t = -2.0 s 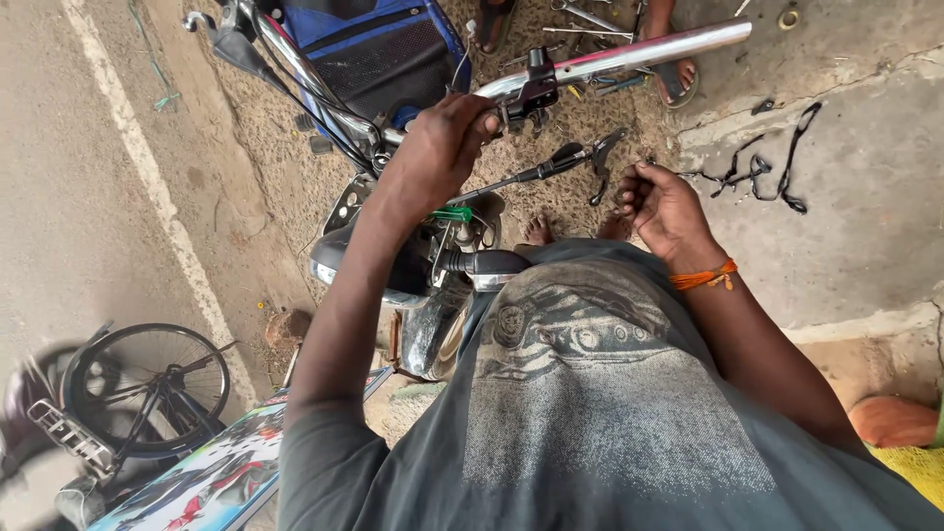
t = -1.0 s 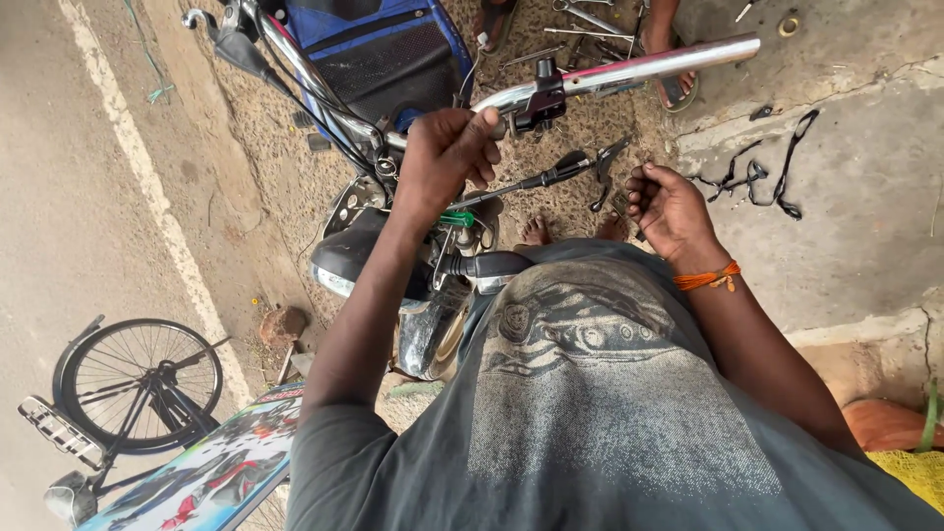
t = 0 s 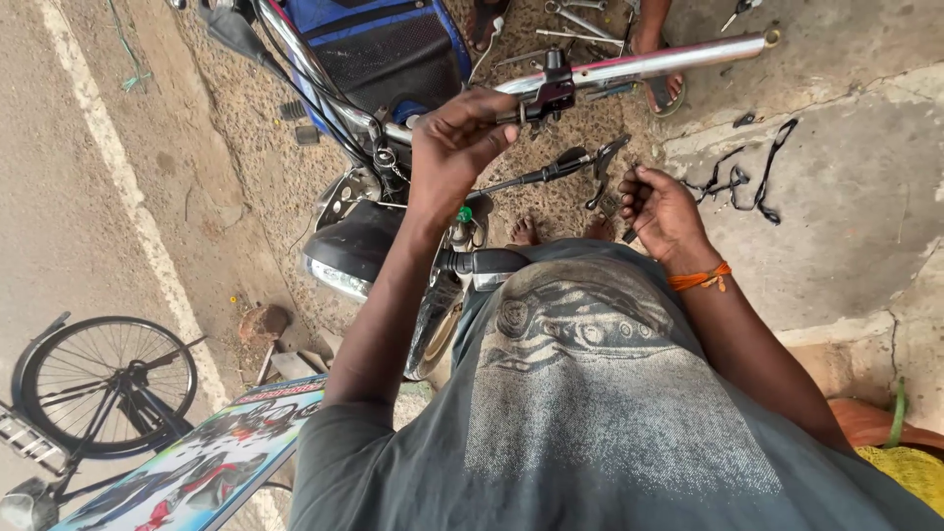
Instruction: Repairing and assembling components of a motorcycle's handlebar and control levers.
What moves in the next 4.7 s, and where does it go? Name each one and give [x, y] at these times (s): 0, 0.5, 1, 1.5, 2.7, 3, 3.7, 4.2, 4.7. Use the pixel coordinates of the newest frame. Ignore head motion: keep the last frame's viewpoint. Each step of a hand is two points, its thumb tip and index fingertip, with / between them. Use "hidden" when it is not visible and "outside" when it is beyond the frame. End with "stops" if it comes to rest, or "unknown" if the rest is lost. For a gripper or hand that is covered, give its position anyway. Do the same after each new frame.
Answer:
black lever mounting bracket: [555, 89] [555, 89] [555, 89] [555, 89] [537, 103] [556, 97] [555, 97] [562, 89] [563, 92]
metal cable adjuster screw with lock ring: [516, 114] [514, 106] [520, 100] hidden [525, 99] [538, 107] [531, 110] [534, 107] [528, 114]
left hand: [507, 125]/[509, 104] [505, 118]/[504, 90] [509, 111]/[511, 96] [511, 100]/[516, 99] [512, 98]/[528, 112] [525, 104]/[532, 116] [521, 106]/[522, 132] [518, 118]/[527, 107] [525, 124]/[519, 99]
right hand: [643, 168]/[633, 174] [644, 169]/[631, 177] [647, 171]/[633, 178] [649, 170]/[640, 179] [522, 120]/[524, 83] [532, 141]/[541, 78] [529, 144]/[541, 75] [535, 139]/[547, 72] [536, 134]/[548, 73]

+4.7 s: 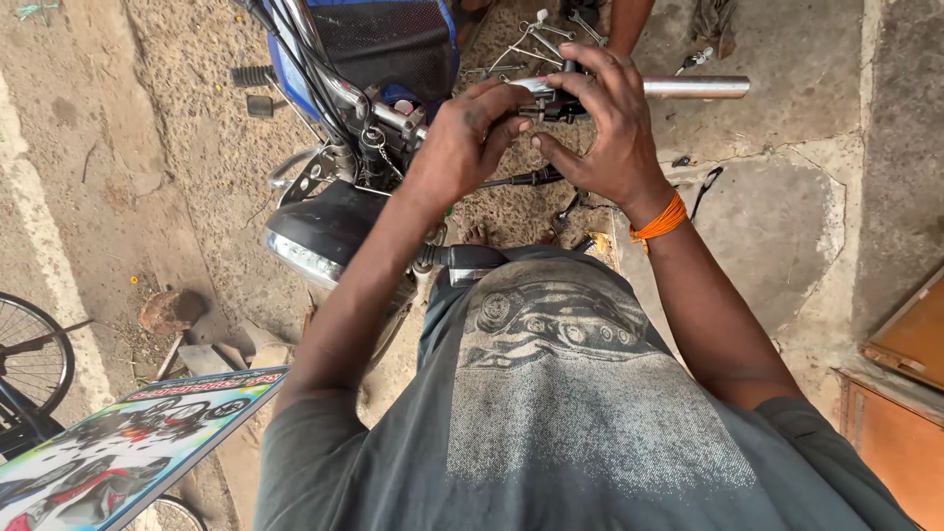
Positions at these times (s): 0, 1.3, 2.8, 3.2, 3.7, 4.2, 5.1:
black lever mounting bracket: [565, 100] hidden [575, 116] [579, 116] stops
metal cable adjuster screw with lock ring: [533, 114] hidden [552, 130] stops
left hand: [528, 122]/[525, 97] [584, 116]/[584, 107] [516, 135]/[527, 103] [523, 137]/[529, 122] [557, 119]/[555, 136] [560, 110]/[533, 150] [551, 100]/[532, 157]
right hand: [530, 136]/[552, 80] [591, 147]/[598, 135] [556, 152]/[582, 80] [562, 149]/[580, 87] [573, 152]/[585, 92] stops

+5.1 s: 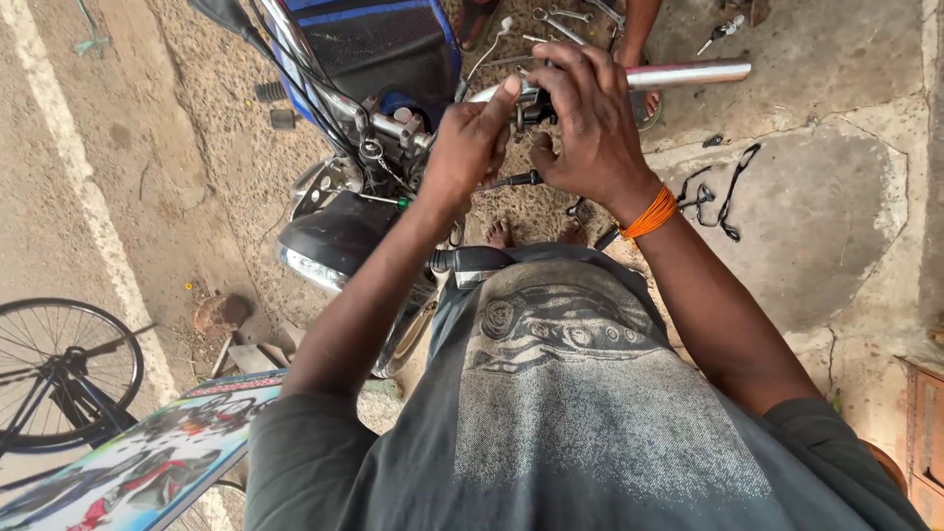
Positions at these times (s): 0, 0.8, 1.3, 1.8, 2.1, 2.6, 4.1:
black lever mounting bracket: [537, 106] [567, 101] [618, 125] [617, 124] [606, 121] [598, 83] [598, 83]
metal cable adjuster screw with lock ring: [518, 117] [494, 172] [482, 201] [499, 209] [511, 204] [515, 215] hidden
left hand: [507, 89]/[497, 147] [477, 184]/[482, 194] [483, 206]/[477, 203] [504, 211]/[486, 220] [510, 217]/[481, 221] [517, 230]/[506, 207] [600, 249]/[597, 221]
right hand: [544, 135]/[537, 79] [547, 137]/[539, 86] [558, 138]/[546, 79] [548, 136]/[544, 74] [562, 151]/[542, 91] [534, 209]/[530, 195] [601, 225]/[610, 241]

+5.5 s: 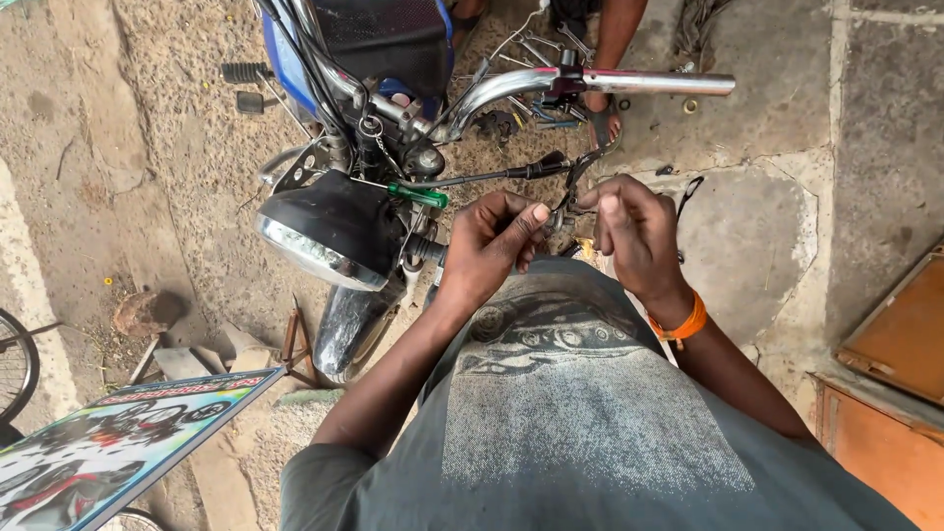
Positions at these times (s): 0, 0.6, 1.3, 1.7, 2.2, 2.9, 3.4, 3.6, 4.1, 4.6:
metal cable adjuster screw with lock ring: [556, 215] [553, 216] [551, 193] [550, 198] [546, 180] [512, 113] [519, 111] [514, 106] stops
left hand: [540, 213]/[538, 224] [531, 211]/[533, 216] [537, 206]/[537, 177] [536, 203]/[541, 188] [527, 191]/[530, 170] [499, 115]/[501, 102] [505, 108]/[507, 113] [491, 103]/[502, 105] [516, 118]/[519, 85] [509, 112]/[513, 95]
right hand: [599, 202]/[585, 207] [608, 184]/[588, 219] [556, 208]/[559, 178] [551, 214]/[562, 193] [553, 210]/[564, 178] [566, 216]/[569, 196] [575, 210]/[578, 193] [580, 205]/[583, 191] [578, 184]/[581, 170] [562, 153]/[564, 137]

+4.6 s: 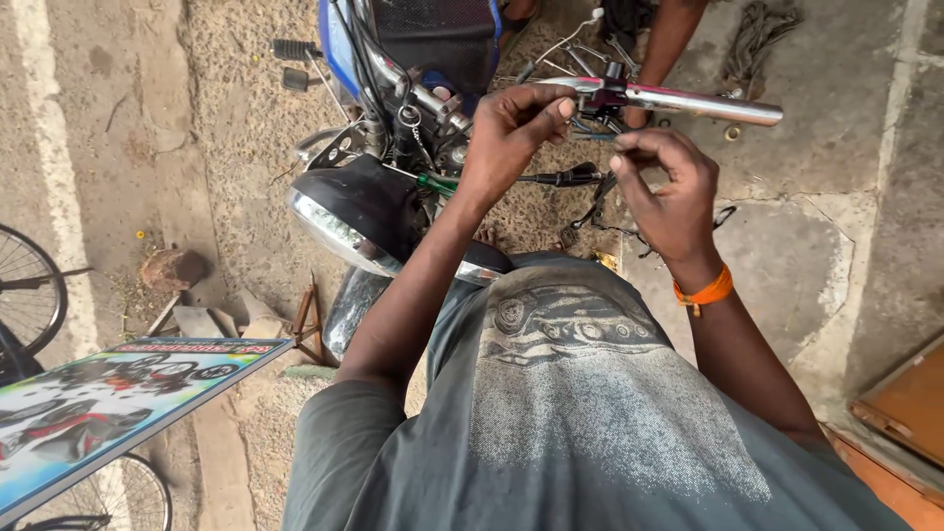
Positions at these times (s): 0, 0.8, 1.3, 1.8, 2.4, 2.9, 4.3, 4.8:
black lever mounting bracket: [609, 93] [598, 113] [600, 98] [607, 100] [602, 111] [630, 126] stops
metal cable adjuster screw with lock ring: [577, 103] [578, 114] [565, 125] [553, 133] [562, 139] [570, 143] stops
left hand: [567, 111]/[573, 95] [566, 118]/[571, 98] [570, 90]/[567, 121] [571, 133]/[576, 134] [569, 125]/[573, 140] [517, 123]/[527, 134] [477, 119]/[452, 87] [448, 171]/[288, 93]
right hand: [616, 159]/[621, 143] [576, 136]/[592, 94] [616, 90]/[631, 70] [601, 116]/[614, 79] [616, 103]/[628, 68] [674, 71]/[675, 46] [921, 300]/outside [933, 278]/outside

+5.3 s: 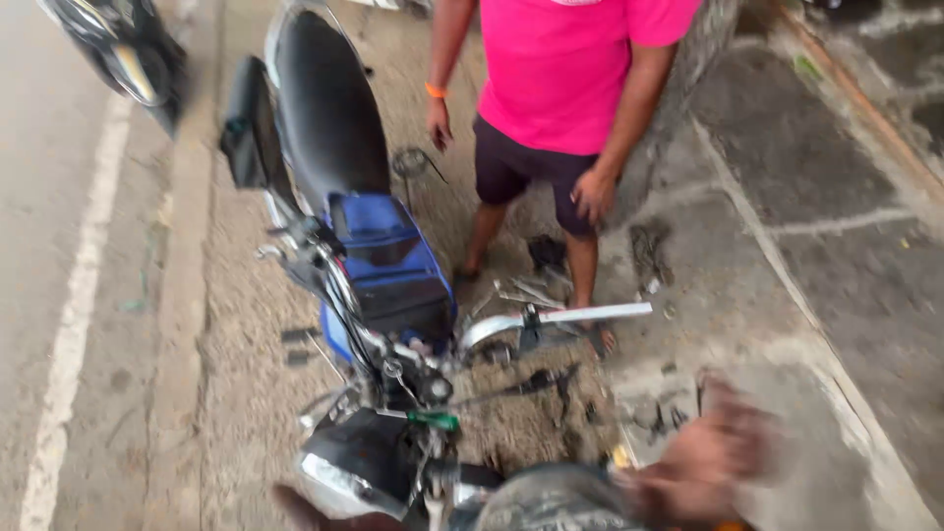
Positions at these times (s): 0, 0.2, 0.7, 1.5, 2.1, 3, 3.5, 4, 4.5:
black control lever: [563, 388] [564, 381] [564, 364] [563, 368] [554, 364] [549, 368] [556, 372] [574, 368] [562, 356]
black control cable with rubber boot: [525, 385] [531, 377] [546, 359] [515, 396] [488, 387] [487, 364] [496, 355] [513, 358] [511, 330]
right hand: [604, 450]/[679, 374] [686, 371]/[706, 352] [563, 382]/[565, 359] [571, 386]/[581, 381] [559, 383]/[569, 397] [544, 383]/[550, 397] [550, 387]/[553, 401] [568, 384]/[568, 394] [556, 368]/[553, 370]

